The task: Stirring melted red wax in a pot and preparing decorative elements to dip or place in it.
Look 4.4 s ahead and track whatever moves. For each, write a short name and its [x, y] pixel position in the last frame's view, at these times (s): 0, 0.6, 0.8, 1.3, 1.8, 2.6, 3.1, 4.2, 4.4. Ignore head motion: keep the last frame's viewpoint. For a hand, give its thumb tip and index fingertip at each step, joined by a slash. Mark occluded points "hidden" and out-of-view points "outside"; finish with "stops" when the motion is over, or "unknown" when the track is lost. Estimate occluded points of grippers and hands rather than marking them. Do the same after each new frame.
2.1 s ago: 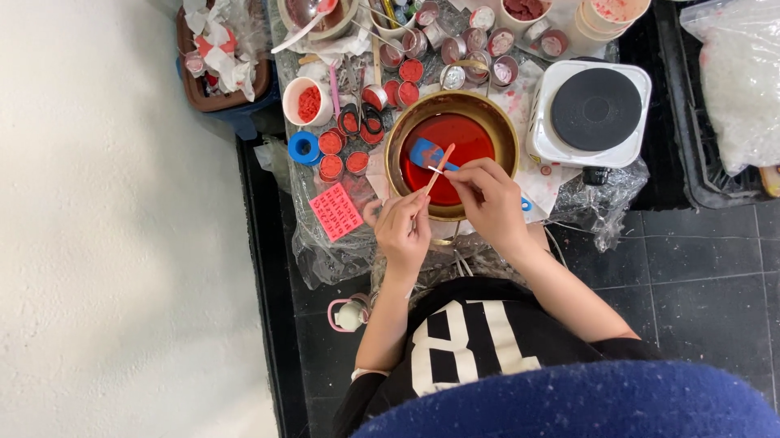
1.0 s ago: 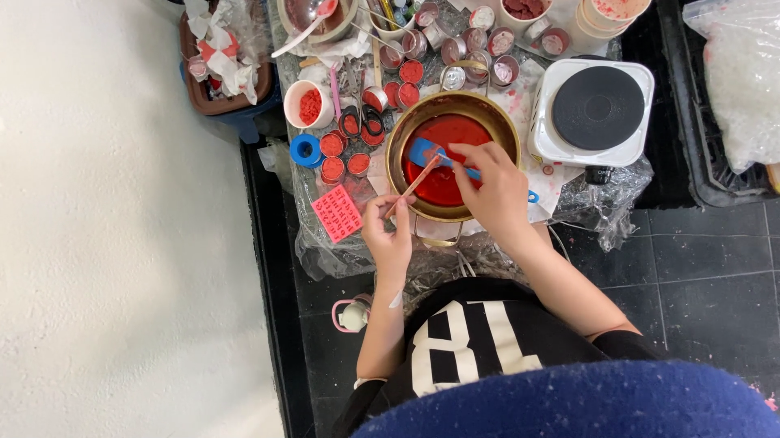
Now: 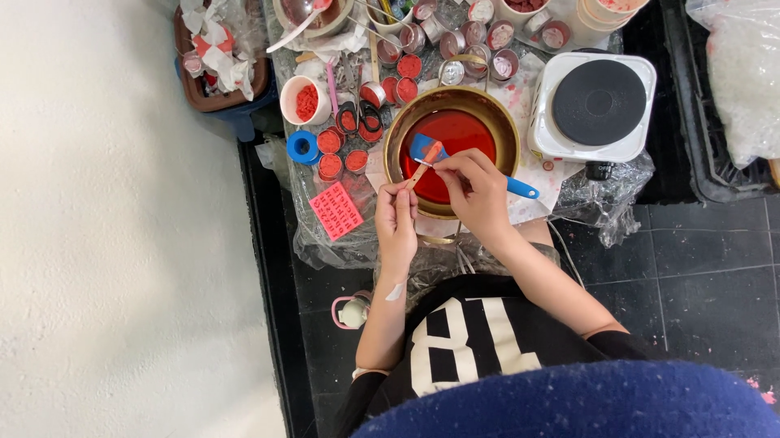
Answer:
wooden craft stick coated in red wax: [422, 169] [419, 172] [420, 169] [420, 174] [416, 169] [441, 150] [432, 146] stops
small thin white stick: [425, 164] [421, 181] [425, 174] [443, 151] [436, 161] [426, 177] [428, 184] [427, 166] [422, 177]
left hand: [404, 192]/[412, 188] [399, 193]/[409, 192] [402, 192]/[413, 191] [404, 196]/[414, 196] [398, 194]/[409, 186] [419, 185]/[422, 178] stops
right hand: [446, 169]/[441, 164] [441, 183]/[439, 178] [444, 179]/[441, 173] [456, 156]/[455, 151] [468, 167]/[447, 142] [439, 182]/[445, 176] [445, 184]/[447, 177] [442, 168]/[446, 164] [437, 181]/[440, 175]

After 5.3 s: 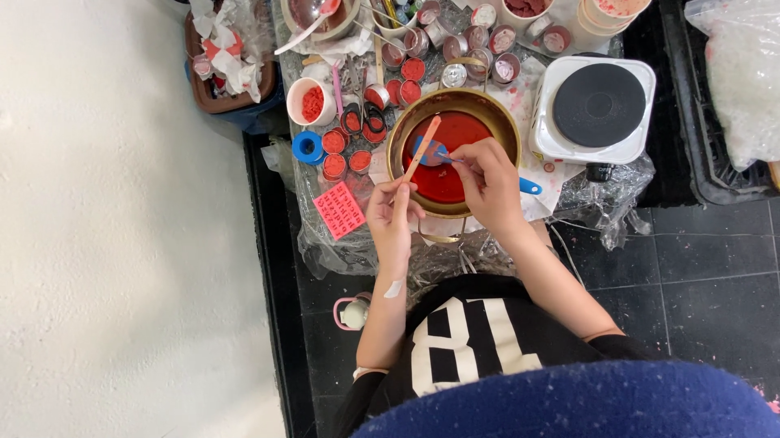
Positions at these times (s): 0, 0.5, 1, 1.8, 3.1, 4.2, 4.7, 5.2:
wooden craft stick coated in red wax: [422, 150] [423, 153] [421, 166] [421, 176] [422, 170] stops
small thin white stick: [444, 156] [437, 164] [430, 171] [437, 157] [428, 169] [423, 174] [424, 170] [435, 160]
right hand: [458, 165]/[459, 157] [455, 172]/[440, 157] [444, 179]/[447, 170] [451, 164]/[448, 160] [446, 177]/[442, 169] [443, 178]/[440, 168] [443, 176]/[437, 171] [452, 168]/[448, 162]

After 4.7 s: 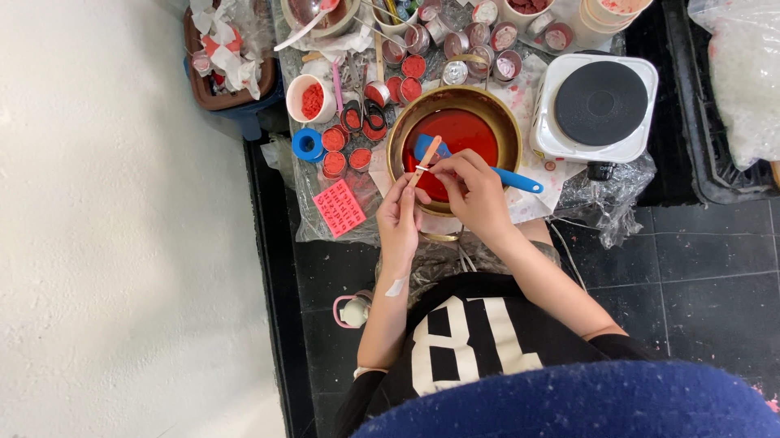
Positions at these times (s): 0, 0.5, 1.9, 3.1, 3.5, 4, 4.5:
small thin white stick: [424, 169] [435, 159] [446, 158] [451, 147] [458, 143] [448, 156] [444, 160]
right hand: [443, 175]/[437, 170] [452, 167]/[448, 161] [460, 168]/[453, 157] [464, 157]/[457, 145] [469, 156]/[468, 141] [458, 166]/[454, 156] [454, 168]/[462, 160]

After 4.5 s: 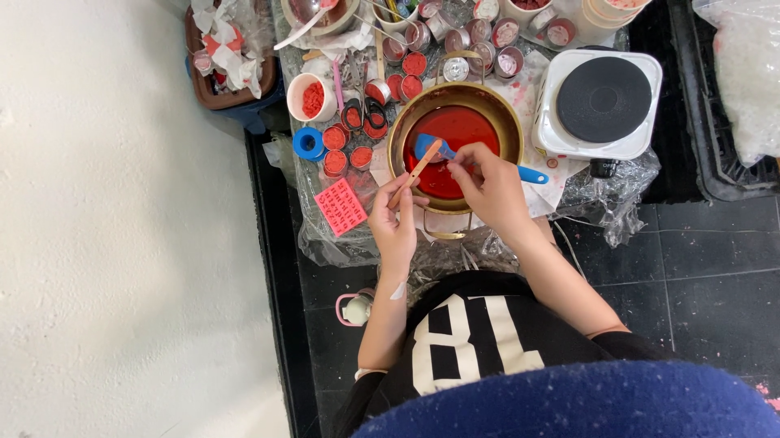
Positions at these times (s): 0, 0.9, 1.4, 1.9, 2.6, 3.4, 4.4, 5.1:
wooden craft stick coated in red wax: [418, 168] [419, 169] [424, 172] [427, 172] [428, 177] [434, 177] [423, 180] [422, 183]
small thin white stick: [445, 158] [445, 155] [437, 168] [440, 162] [444, 152] [457, 141] [427, 183] [447, 150]
left hand: [407, 190]/[407, 175] [408, 191]/[407, 176] [413, 194]/[415, 176] [418, 195]/[421, 177] [419, 198]/[422, 182] [419, 200]/[423, 183] [407, 197]/[409, 189] [411, 201]/[413, 196]
right hand: [454, 167]/[462, 158] [453, 169]/[458, 150] [445, 174]/[450, 144] [456, 161]/[449, 141] [457, 159]/[453, 153] [466, 152]/[465, 145] [436, 187]/[432, 177] [458, 157]/[454, 151]

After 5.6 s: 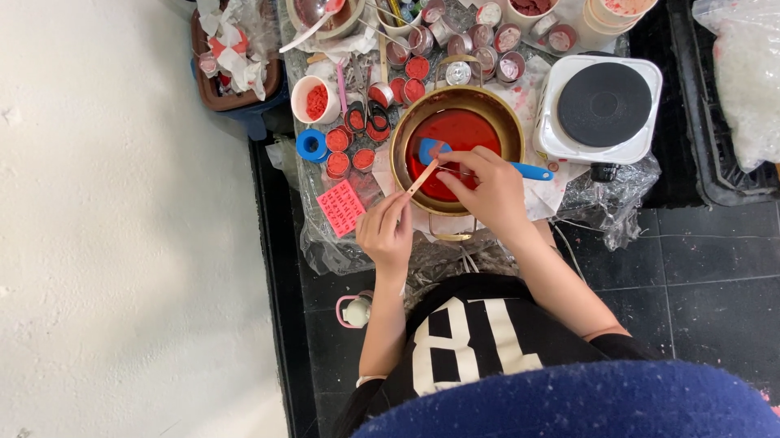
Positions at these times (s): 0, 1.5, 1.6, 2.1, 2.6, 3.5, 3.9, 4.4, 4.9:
wooden craft stick coated in red wax: [417, 185] [364, 188] [373, 179] [385, 182] stops
slim metal scraping tool: hidden hidden hidden hidden [349, 114] [421, 176] [427, 189] stops
left hand: [406, 197]/[404, 193] [367, 190]/[361, 186] [374, 181]/[368, 176] [366, 122]/[355, 113] [352, 123]/[347, 118] [393, 200]/[397, 189] [408, 210]/[404, 196] [428, 203]/[434, 194] [431, 203]/[435, 196]
right hand: [443, 174]/[445, 159] [446, 179]/[452, 170] [444, 180]/[454, 175] [448, 176]/[445, 166] [449, 178]/[456, 151] [459, 168]/[460, 140] [459, 169]/[456, 148] [447, 182]/[447, 165] [450, 185]/[449, 179]

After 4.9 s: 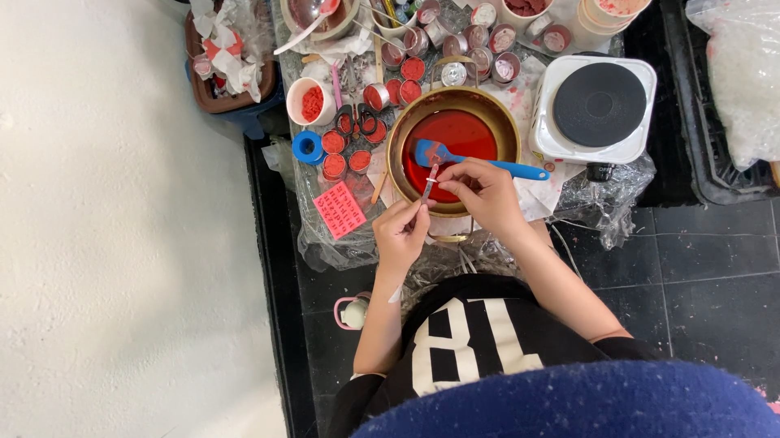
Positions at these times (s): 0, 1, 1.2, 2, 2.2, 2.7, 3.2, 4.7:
small thin white stick: [433, 180] [429, 172] [427, 173] [430, 175] [432, 169] [439, 168] [446, 166] [445, 162]
slim metal scraping tool: [428, 190] [424, 191] [421, 193] [422, 194] [422, 193] [416, 186] [413, 187] [383, 188]
left hand: [426, 205]/[430, 197] [423, 205]/[426, 199] [421, 207]/[425, 201] [422, 208]/[430, 208] [422, 208]/[429, 207] [418, 204]/[417, 195] [411, 201]/[409, 198] [387, 191]/[377, 178]
right hand: [445, 186]/[443, 180] [440, 177]/[442, 171] [438, 177]/[440, 171] [442, 180]/[443, 174] [443, 177]/[444, 171] [454, 166]/[442, 149] [447, 173]/[459, 169] [459, 172]/[455, 161]

